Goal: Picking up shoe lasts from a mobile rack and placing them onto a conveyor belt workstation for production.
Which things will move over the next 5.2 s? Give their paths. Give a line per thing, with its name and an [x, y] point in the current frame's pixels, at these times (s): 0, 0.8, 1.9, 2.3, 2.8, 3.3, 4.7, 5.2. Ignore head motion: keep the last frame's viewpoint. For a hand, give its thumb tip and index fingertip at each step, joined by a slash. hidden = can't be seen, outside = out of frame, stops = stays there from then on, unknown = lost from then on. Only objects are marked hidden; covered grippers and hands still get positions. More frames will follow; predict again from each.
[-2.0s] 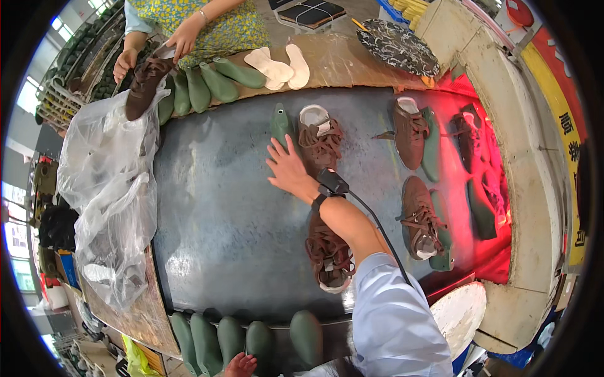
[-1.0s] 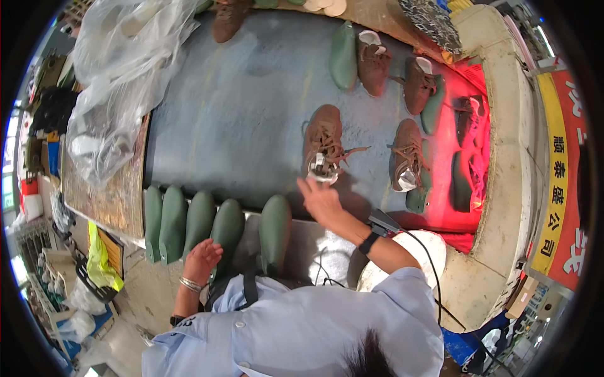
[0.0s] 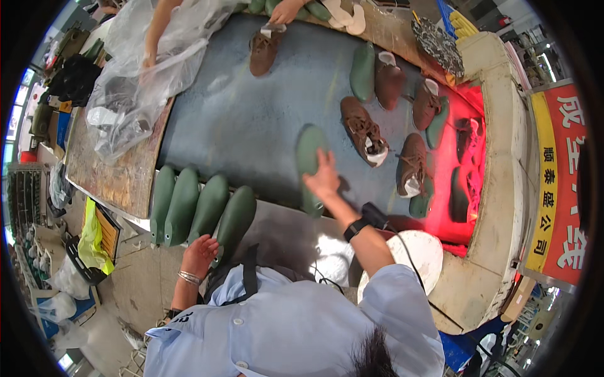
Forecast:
green shoe last: [312, 165] [349, 148] stops
brown lace-up shoe upper: [363, 130] [363, 143] [384, 158] stops
green shoe last: [235, 221] [235, 221] [242, 222] [242, 228] [308, 101] [248, 42] [318, 61] [318, 61]
left hand: [201, 238]/[209, 236] [206, 243]/[214, 240] [171, 220]/[178, 220] [161, 216]/[168, 215] [158, 221]/[163, 222] [171, 225]/[176, 226] [172, 212]/[178, 215] [169, 214]/[175, 217]
right hand: [308, 177]/[322, 151] [356, 171]/[357, 166] [227, 238]/[253, 228] [241, 240]/[258, 230] [332, 109]/[318, 90] [255, 45]/[247, 46] [283, 114]/[301, 99] [288, 129]/[308, 116]

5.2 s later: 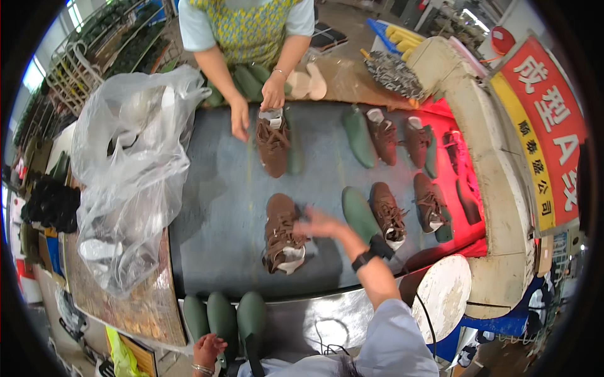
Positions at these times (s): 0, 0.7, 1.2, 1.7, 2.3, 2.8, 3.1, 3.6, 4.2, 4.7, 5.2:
brown lace-up shoe upper: [273, 143] [272, 136] [275, 135] [272, 128] [321, 133] [325, 132] [325, 135] [337, 138] stops
brown lace-up shoe upper: [283, 234] [283, 234] [283, 234] [283, 234] [283, 234] [283, 234] [283, 234] [283, 234] [310, 215] stops
green shoe last: [251, 322] [251, 322] [251, 322] [251, 322] [251, 322] [251, 322] [251, 322] [251, 322] [251, 322] [256, 315] [272, 329]
left hand: [211, 335]/[216, 335] [210, 334]/[216, 333] [210, 333]/[216, 333] [206, 329]/[212, 328] [210, 328]/[216, 328] [210, 327]/[215, 327] [210, 325]/[214, 325] [217, 320]/[224, 320] [211, 331]/[217, 329] [204, 339]/[211, 336] [199, 347]/[206, 345]
right hand: [298, 224]/[310, 202] [264, 157]/[286, 136] [295, 154]/[306, 145] [267, 137]/[286, 118] [327, 133]/[335, 120] [316, 135]/[335, 122] [309, 157]/[328, 139] [320, 223]/[327, 205] [326, 223]/[333, 216] [247, 335]/[271, 316] [273, 337]/[285, 317]

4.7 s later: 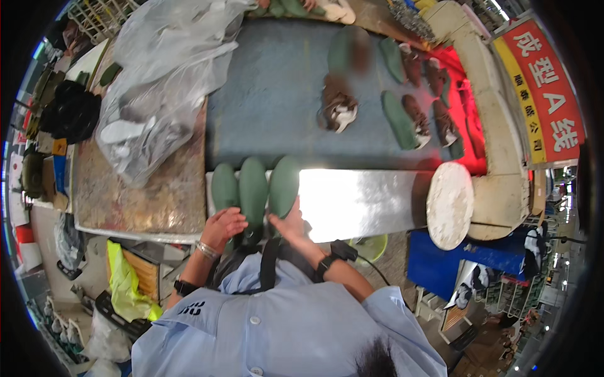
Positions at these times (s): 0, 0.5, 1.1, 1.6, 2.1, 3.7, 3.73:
brown lace-up shoe upper: [338, 103] [338, 103] [338, 103] [350, 107] [360, 105] stops
green shoe last: [283, 191] [304, 196] [303, 104] [332, 108] stops
left hand: [230, 212]/[237, 211] [219, 233]/[226, 232] [241, 217]/[245, 218] [246, 206]/[250, 208] [242, 208]/[245, 210] [263, 228]/[263, 231] [269, 231]/[268, 234]
right hand: [272, 216]/[296, 196] [305, 206]/[314, 190] [300, 116]/[317, 105] [348, 133]/[354, 134] [348, 114]/[351, 115] [328, 282]/[330, 278] [327, 286]/[330, 281]

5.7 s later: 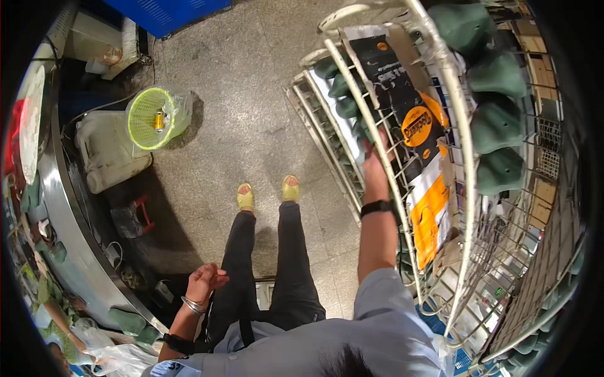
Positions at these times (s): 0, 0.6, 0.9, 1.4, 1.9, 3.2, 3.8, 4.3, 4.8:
green shoe last: [366, 132] [233, 226] [206, 233] [201, 252] [199, 251] [103, 297] [111, 284] [108, 297] [108, 297]
green shoe last: hidden hidden hidden [341, 73] [317, 78] [74, 269] [92, 271] [91, 276] [91, 276]
left hand: [207, 263]/[216, 266] [222, 239]/[246, 229] [202, 240]/[216, 234] [192, 255]/[202, 249] [189, 255]/[200, 249] [101, 293]/[110, 285] [122, 280]/[123, 285] [87, 266]/[71, 256] [168, 262]/[153, 244]
right hand: [386, 135]/[386, 134] [281, 261]/[268, 250] [340, 133]/[340, 134] [357, 58]/[378, 71] [336, 95]/[353, 83] [79, 257]/[88, 252] [104, 253]/[110, 265] [189, 193]/[185, 197] [355, 89]/[365, 93]

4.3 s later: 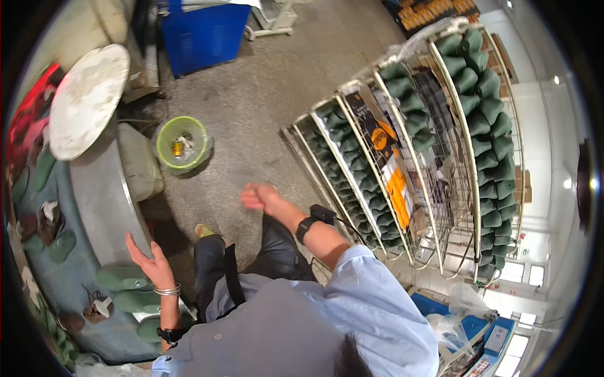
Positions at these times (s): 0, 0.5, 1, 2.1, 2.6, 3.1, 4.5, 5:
green shoe last: hidden [335, 129] [331, 125] [109, 249] [118, 248] stops
left hand: [154, 244]/[131, 233] [239, 239]/[223, 226] [244, 251]/[236, 242] [197, 339]/[195, 332] [219, 282]/[218, 275] [257, 254]/[256, 251] [246, 268]/[246, 266] [238, 266]/[239, 263]
right hand: [257, 183]/[251, 188] [341, 126]/[347, 129] [352, 123]/[358, 127] [137, 255]/[123, 239] [300, 160]/[304, 158] [341, 119]/[351, 126] [352, 149]/[366, 153] [364, 165]/[371, 162]

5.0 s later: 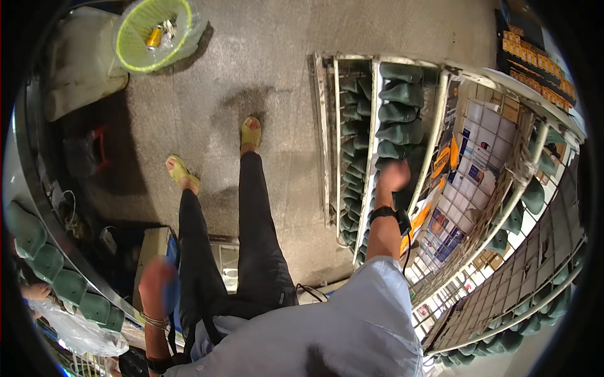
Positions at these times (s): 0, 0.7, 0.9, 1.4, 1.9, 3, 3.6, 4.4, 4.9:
green shoe last: hidden hidden hidden [385, 146] [394, 148] [365, 159] [73, 343] [52, 250] [44, 246]
left hand: [157, 270]/[161, 261] [162, 264]/[167, 255] [146, 268]/[151, 258] [166, 259]/[170, 252] [184, 251]/[189, 245] [159, 281]/[164, 272] [101, 331]/[95, 320] [92, 328]/[90, 318] [94, 323]/[92, 314]
right hand: [390, 159]/[400, 160] [396, 182]/[389, 188] [398, 183]/[385, 183] [388, 148]/[385, 151] [394, 147]/[398, 146] [363, 163]/[359, 162] [97, 374]/[87, 342] [82, 264]/[57, 236] [64, 261]/[44, 235]

